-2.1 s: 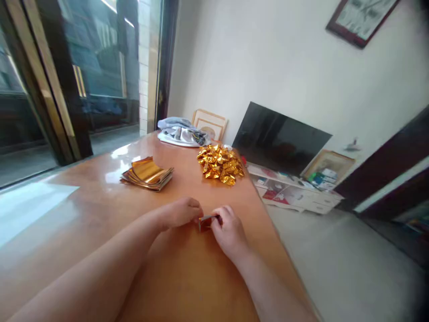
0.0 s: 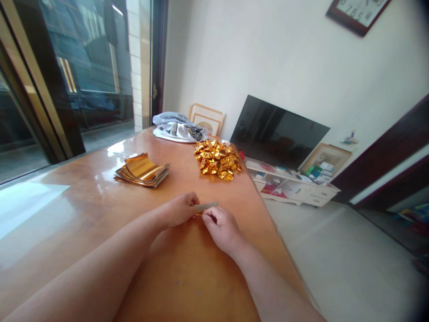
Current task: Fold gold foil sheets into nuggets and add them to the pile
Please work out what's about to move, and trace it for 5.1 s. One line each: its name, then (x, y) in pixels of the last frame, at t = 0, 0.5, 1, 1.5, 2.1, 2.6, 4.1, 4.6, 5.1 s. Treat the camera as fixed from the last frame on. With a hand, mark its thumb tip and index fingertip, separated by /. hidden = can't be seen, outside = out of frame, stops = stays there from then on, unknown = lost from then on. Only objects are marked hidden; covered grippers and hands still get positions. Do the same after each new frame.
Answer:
left hand: (207, 211)/(199, 209) (204, 213)/(201, 209) (203, 212)/(199, 205) (191, 219)/(193, 221) (193, 216)/(192, 218) (193, 215)/(192, 218) (186, 216)/(192, 218) (193, 214)/(191, 217) (193, 215)/(191, 217)

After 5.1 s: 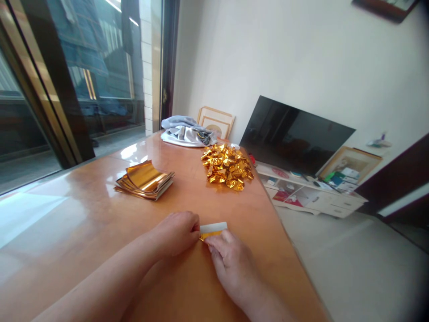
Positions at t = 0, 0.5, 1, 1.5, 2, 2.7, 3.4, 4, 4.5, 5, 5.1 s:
folded gold foil sheet: (210, 232) (210, 232) (211, 232) (215, 231) (216, 232) (216, 234) (219, 234) (220, 233) (226, 233) (224, 238) (224, 238)
left hand: (197, 234)/(196, 236) (193, 229)/(195, 236) (198, 233)/(194, 234) (202, 233)/(206, 240) (200, 232)/(205, 237) (203, 239)/(203, 235) (206, 241)/(210, 241) (211, 243)/(211, 245) (214, 245)/(219, 241) (217, 245)/(217, 246) (218, 246)/(216, 248)
right hand: (214, 248)/(203, 245) (213, 248)/(204, 248) (213, 248)/(203, 246) (214, 251)/(204, 245) (219, 256)/(209, 251) (219, 256)/(211, 254) (222, 255)/(215, 259) (227, 226)/(225, 228) (232, 229)/(232, 230) (235, 240)/(231, 246) (234, 243)/(229, 249)

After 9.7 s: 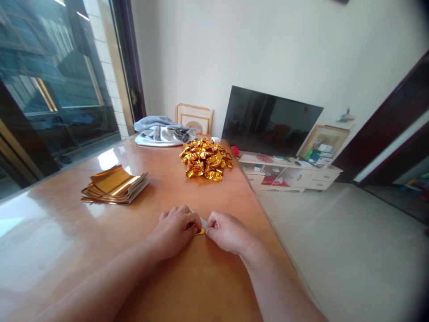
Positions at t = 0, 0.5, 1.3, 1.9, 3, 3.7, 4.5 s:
folded gold foil sheet: (202, 226) (202, 227) (198, 227) (198, 227) (197, 226) (193, 222) (195, 204)
left hand: (196, 228)/(200, 231) (196, 229)/(200, 231) (188, 228)/(201, 234) (189, 229)/(202, 232) (186, 225)/(196, 228) (184, 216)/(179, 218) (192, 209)/(195, 211)
right hand: (211, 231)/(211, 232) (212, 231)/(212, 233) (205, 231)/(212, 231) (201, 233)/(211, 230) (207, 223)/(212, 224) (205, 232)/(205, 229) (206, 213)/(209, 214)

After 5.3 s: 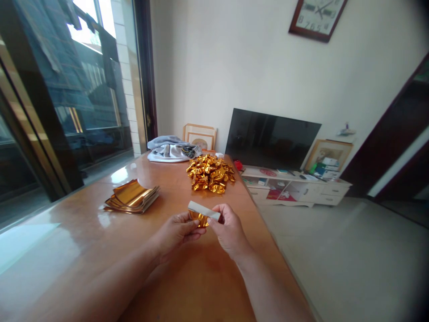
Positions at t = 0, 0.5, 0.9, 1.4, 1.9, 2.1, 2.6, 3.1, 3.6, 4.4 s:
folded gold foil sheet: (202, 215) (198, 218) (198, 220) (198, 218) (198, 218) (199, 217) (198, 218) (198, 220) (198, 218) (199, 229)
left hand: (203, 223)/(205, 219) (202, 223)/(204, 219) (198, 218)/(200, 219) (197, 216)/(202, 220) (194, 217)/(196, 222) (187, 211)/(194, 217) (193, 214)/(195, 218) (194, 214)/(194, 220) (191, 210)/(191, 219) (201, 229)/(200, 231)
right hand: (210, 221)/(213, 215) (208, 222)/(209, 221) (208, 224)/(206, 223) (208, 221)/(208, 220) (208, 222)/(208, 224) (209, 220)/(210, 222) (207, 223)/(208, 223) (207, 219)/(205, 224) (208, 220)/(207, 225) (206, 229)/(202, 234)

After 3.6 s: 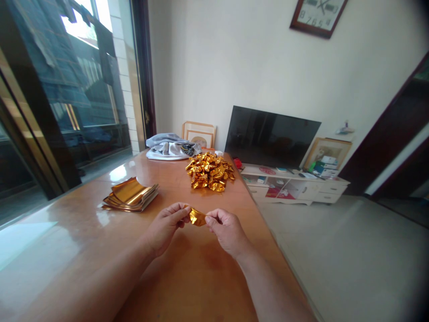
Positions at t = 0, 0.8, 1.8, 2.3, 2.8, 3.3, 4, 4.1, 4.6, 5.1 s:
folded gold foil sheet: (197, 216) (199, 227) (198, 227) (198, 226) (199, 223) (199, 224) (198, 226) (197, 224) (192, 217) (201, 220)
left hand: (191, 208)/(191, 217) (200, 227)/(200, 229) (198, 225)/(198, 228) (197, 225)/(199, 226) (192, 220)/(190, 209) (194, 218)/(193, 211) (198, 222)/(198, 226) (197, 221)/(195, 225) (191, 213)/(189, 219) (202, 216)/(201, 216)
right hand: (207, 218)/(207, 223) (206, 227)/(202, 232) (207, 227)/(203, 230) (208, 226)/(204, 230) (211, 224)/(207, 227) (210, 223)/(207, 227) (208, 222)/(209, 229) (209, 220)/(210, 228) (220, 208)/(219, 217) (210, 215)/(212, 223)

